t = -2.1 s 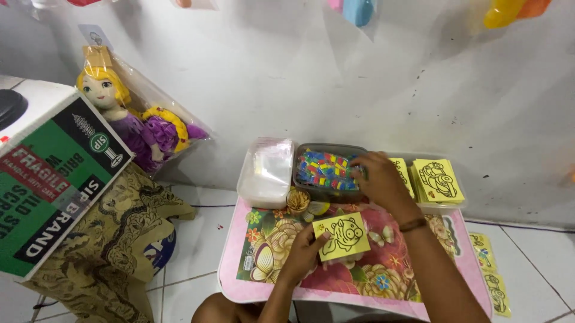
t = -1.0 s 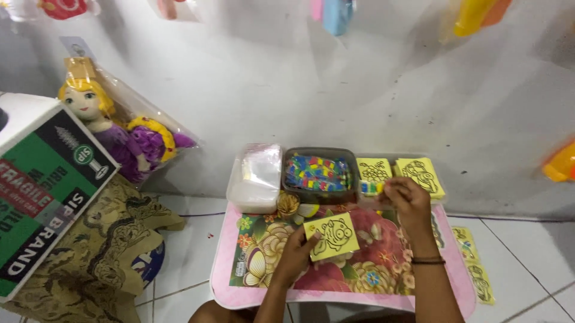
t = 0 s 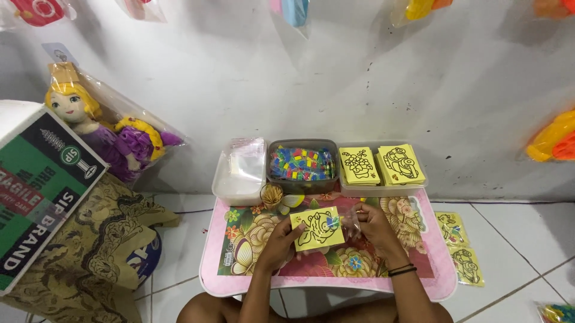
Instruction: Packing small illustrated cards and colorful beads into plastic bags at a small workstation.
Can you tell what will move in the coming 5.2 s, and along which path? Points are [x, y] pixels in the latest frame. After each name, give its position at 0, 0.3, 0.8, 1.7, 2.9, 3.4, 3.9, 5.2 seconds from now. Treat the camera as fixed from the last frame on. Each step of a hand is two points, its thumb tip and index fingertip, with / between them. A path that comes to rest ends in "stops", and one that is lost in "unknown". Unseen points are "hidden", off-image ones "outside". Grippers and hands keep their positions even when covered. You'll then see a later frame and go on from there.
clear plastic bag: [324, 227] [325, 228] [326, 236] [324, 237] [323, 234] [318, 230] [311, 233] [320, 231]
small packet of colorful beads: [336, 222] [328, 224] [320, 229] [309, 229] [306, 224] [302, 224] [299, 221] [304, 223]
left hand: [302, 226]/[308, 223] [303, 228]/[308, 222] [306, 235]/[311, 229] [312, 236]/[311, 227] [304, 228]/[309, 225] stops
right hand: [344, 222]/[348, 217] [336, 224]/[346, 209] [329, 229]/[338, 226] [325, 231]/[330, 231] [355, 220]/[352, 196] [300, 186]/[299, 184] [273, 193]/[276, 191] [341, 185]/[341, 178]

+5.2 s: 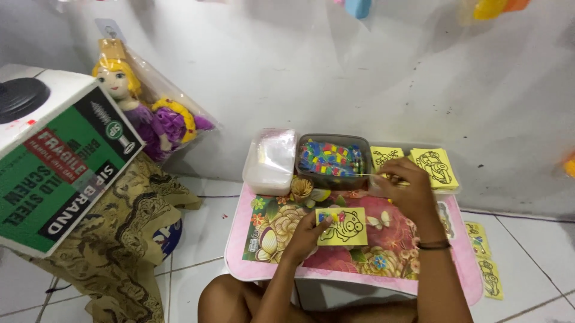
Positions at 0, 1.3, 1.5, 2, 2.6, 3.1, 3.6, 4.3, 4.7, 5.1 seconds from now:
yellow card with fish drawing: [341, 226] [338, 221] [337, 220] [336, 217] [343, 213] [350, 243] [349, 240] [351, 246] [354, 246] [349, 240]
clear plastic bag: [347, 226] [344, 220] [343, 220] [341, 217] [349, 211] [352, 238] [351, 235] [351, 244] [354, 245] [349, 240]
small packet of colorful beads: [331, 217] [327, 212] [326, 212] [324, 210] [332, 211] [339, 251] [337, 246] [341, 253] [345, 256] [341, 250]
wooden toothpick: [363, 175] [350, 216] [343, 216] hidden hidden hidden hidden hidden hidden hidden
left hand: [329, 219]/[333, 217] [334, 222]/[331, 216] [334, 225]/[331, 217] [332, 220]/[328, 212] [329, 214]/[334, 217] [340, 229]/[336, 203] [338, 227]/[335, 202] [338, 226]/[342, 223] [338, 226]/[335, 230] [333, 218]/[334, 226]
right hand: [374, 182]/[376, 175] [356, 225]/[355, 219] [358, 223]/[357, 218] [375, 209]/[348, 215] [371, 216]/[392, 194] [372, 223]/[387, 195] [364, 230]/[364, 217] [366, 229]/[365, 233] [370, 223]/[367, 232] [365, 230]/[365, 229]

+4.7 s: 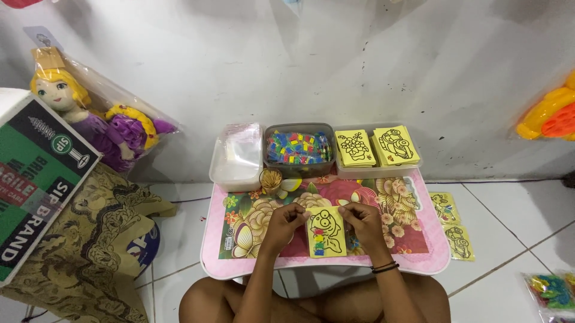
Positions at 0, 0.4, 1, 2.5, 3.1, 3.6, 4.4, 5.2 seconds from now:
yellow card with fish drawing: [326, 231] [321, 226] [322, 222] [474, 225] [436, 228] [444, 226] hidden hidden
clear plastic bag: [326, 231] [321, 226] [322, 221] [475, 225] [436, 228] [444, 226] hidden hidden
small packet of colorful beads: [319, 242] [314, 236] [316, 232] [467, 228] hidden hidden hidden hidden
left hand: [310, 214]/[307, 218] [304, 206]/[306, 215] [303, 206]/[306, 209] [303, 205]/[309, 208] [299, 205]/[305, 208] [304, 205]/[309, 208] [298, 210]/[301, 213] [285, 210]/[288, 212]
right hand: [340, 207]/[338, 216] [335, 215]/[335, 213] [334, 212]/[335, 207] [491, 228]/[488, 223] [444, 233]/[442, 228] [454, 222]/[455, 217] [353, 217]/[349, 213] [230, 179]/[237, 180]

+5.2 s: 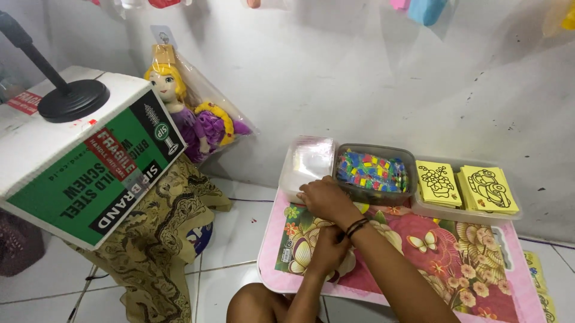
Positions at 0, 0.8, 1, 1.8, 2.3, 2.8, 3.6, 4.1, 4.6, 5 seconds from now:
clear plastic bag: [311, 163] [319, 165] [369, 177] [402, 242] [403, 229] [411, 251] [407, 257] [412, 248] [412, 239] [410, 238]
left hand: [350, 239]/[352, 241] [354, 233]/[359, 236] [354, 233]/[356, 238] [377, 261]/[374, 250] [391, 233]/[390, 233] [407, 252]/[405, 252] [402, 248]/[398, 252] [401, 242]/[397, 246] [396, 239]/[395, 245] [394, 238]/[394, 244]
right hand: [302, 195]/[306, 196] [335, 178]/[333, 164] [390, 188]/[394, 170] [432, 242]/[443, 220] [442, 238]/[459, 221] [452, 255]/[416, 244] [424, 246]/[419, 245] [441, 238]/[431, 234] [452, 208]/[442, 188] [465, 204]/[454, 200]

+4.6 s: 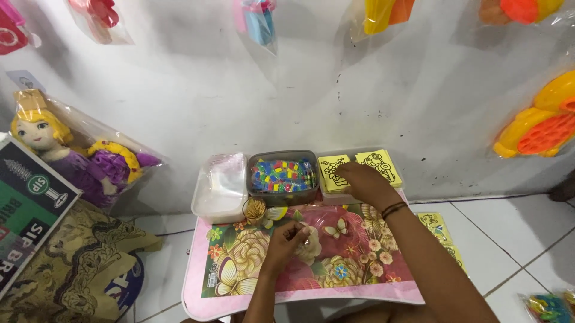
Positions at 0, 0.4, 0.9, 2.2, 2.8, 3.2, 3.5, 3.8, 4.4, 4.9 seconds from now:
clear plastic bag: [322, 226] [320, 226] [320, 230] [319, 241] [322, 256] [320, 239] [311, 238] [312, 229] [321, 224] [322, 226]
yellow card with flower basket drawing: [335, 171] [337, 173] [370, 193] [339, 223] [338, 238] [349, 228] [349, 229] [343, 226] [345, 220] [328, 224]
left hand: [307, 231]/[309, 236] [305, 231]/[307, 236] [307, 234]/[309, 234] [310, 232]/[314, 248] [313, 241]/[315, 248] [273, 219]/[314, 224] [255, 220]/[299, 220] [295, 225]/[300, 229] [301, 225]/[309, 230] [304, 230]/[309, 229]
right hand: [348, 189]/[337, 174] [356, 183]/[348, 182] [388, 194]/[381, 193] [355, 211]/[352, 206] [347, 234]/[343, 219] [378, 234]/[359, 228] [364, 232]/[356, 223] [381, 241]/[351, 217] [354, 220]/[367, 204] [349, 220]/[352, 209]

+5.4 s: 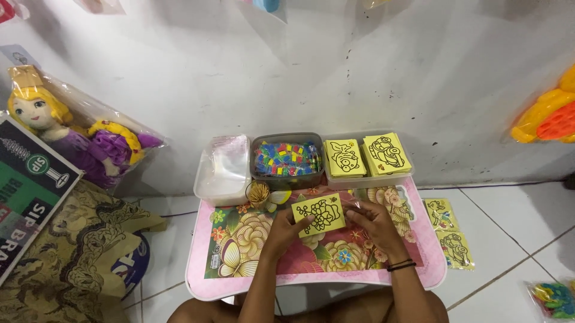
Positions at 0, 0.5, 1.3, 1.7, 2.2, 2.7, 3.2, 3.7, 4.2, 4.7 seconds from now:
clear plastic bag: [324, 214] [321, 219] [325, 217] [326, 219] [325, 219] [326, 218] [326, 219] [323, 219] [315, 211] [311, 210]
yellow card with flower basket drawing: [319, 214] [314, 219] [318, 217] [319, 218] [317, 218] [319, 217] [319, 218] [316, 218] [307, 212] [304, 212]
left hand: [312, 216]/[312, 220] [314, 221]/[313, 220] [314, 225]/[310, 223] [316, 222]/[316, 224] [315, 223]/[316, 226] [311, 221]/[316, 220] [313, 223]/[315, 223] [310, 222]/[312, 222] [299, 217]/[302, 220] [299, 218]/[302, 222]
right hand: [347, 214]/[344, 205] [347, 218]/[341, 210] [343, 219]/[339, 214] [343, 220]/[342, 214] [344, 217]/[342, 208] [345, 214]/[342, 206] [345, 215]/[342, 205] [347, 209]/[342, 206] [376, 198]/[372, 194] [308, 158]/[305, 153]

